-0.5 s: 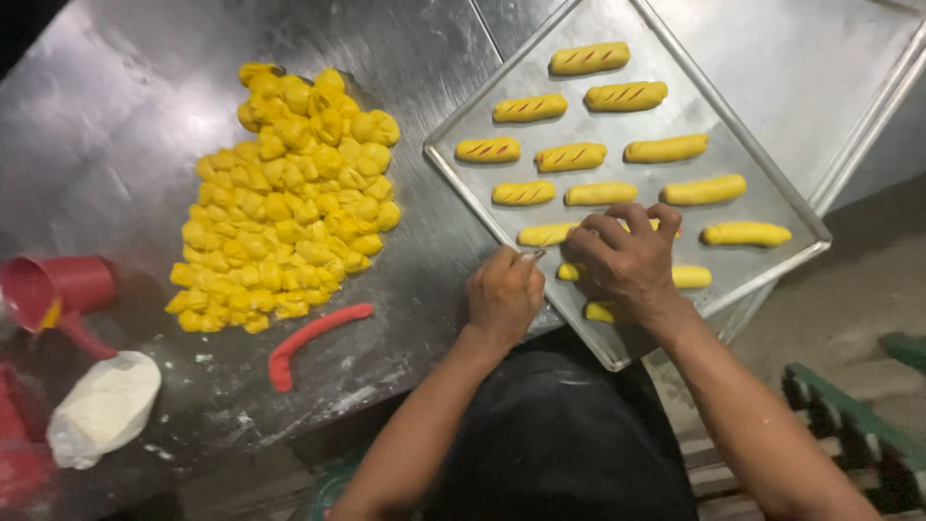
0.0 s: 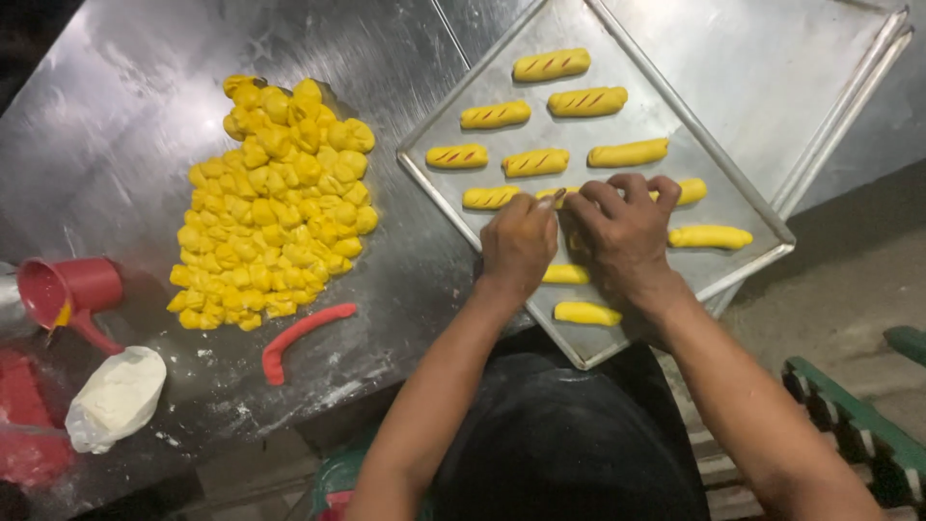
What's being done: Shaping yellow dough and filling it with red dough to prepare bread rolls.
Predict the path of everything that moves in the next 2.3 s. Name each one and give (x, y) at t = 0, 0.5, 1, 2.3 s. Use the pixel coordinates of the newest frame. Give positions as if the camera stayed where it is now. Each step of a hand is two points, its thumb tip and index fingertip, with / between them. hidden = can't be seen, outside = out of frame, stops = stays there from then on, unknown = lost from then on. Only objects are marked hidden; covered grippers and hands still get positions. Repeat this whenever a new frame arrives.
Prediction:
small metal scoring blade: (557, 197) (547, 217) (602, 153) (623, 185)
left hand: (543, 220)/(543, 211) (551, 225)/(552, 217) (593, 179)/(592, 171) (614, 210)/(610, 202)
right hand: (573, 219)/(570, 199) (589, 205)/(591, 194) (629, 172)/(631, 152) (636, 206)/(637, 190)

